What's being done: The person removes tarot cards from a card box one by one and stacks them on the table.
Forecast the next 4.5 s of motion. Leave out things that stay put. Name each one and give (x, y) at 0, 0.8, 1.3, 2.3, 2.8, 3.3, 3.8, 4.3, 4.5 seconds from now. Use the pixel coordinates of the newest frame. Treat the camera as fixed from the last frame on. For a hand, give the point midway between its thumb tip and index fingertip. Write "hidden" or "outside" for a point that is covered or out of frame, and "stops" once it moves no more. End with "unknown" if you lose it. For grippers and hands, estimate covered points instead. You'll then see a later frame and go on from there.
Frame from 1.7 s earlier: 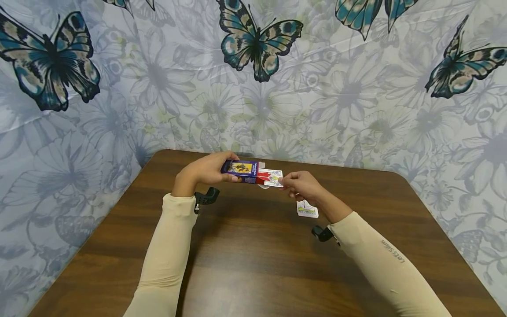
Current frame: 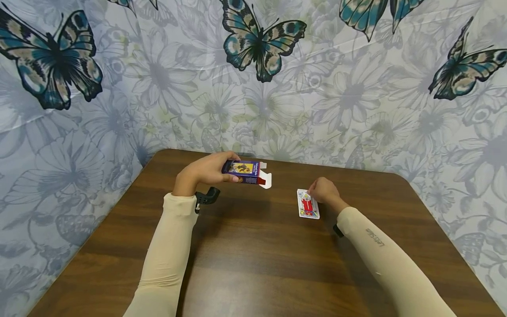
purple and yellow tarot card: hidden hidden hidden (284, 176) (307, 196) (309, 203) (309, 208) stops
right hand: (310, 193) (263, 176) (264, 179) (293, 169) (308, 183) (310, 192) (291, 168) (261, 180) (261, 182)

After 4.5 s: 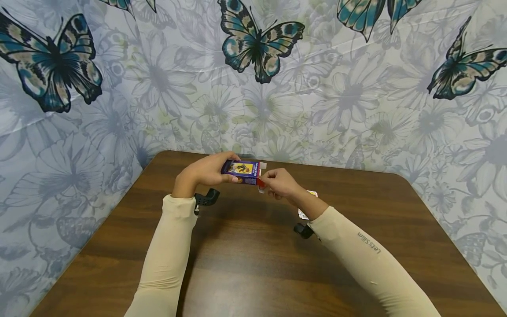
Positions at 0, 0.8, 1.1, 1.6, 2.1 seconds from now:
blue tarot card with dark figure: hidden (272, 176) (278, 175) (307, 193) hidden
right hand: (260, 183) (282, 181) (294, 176) (310, 181) unknown

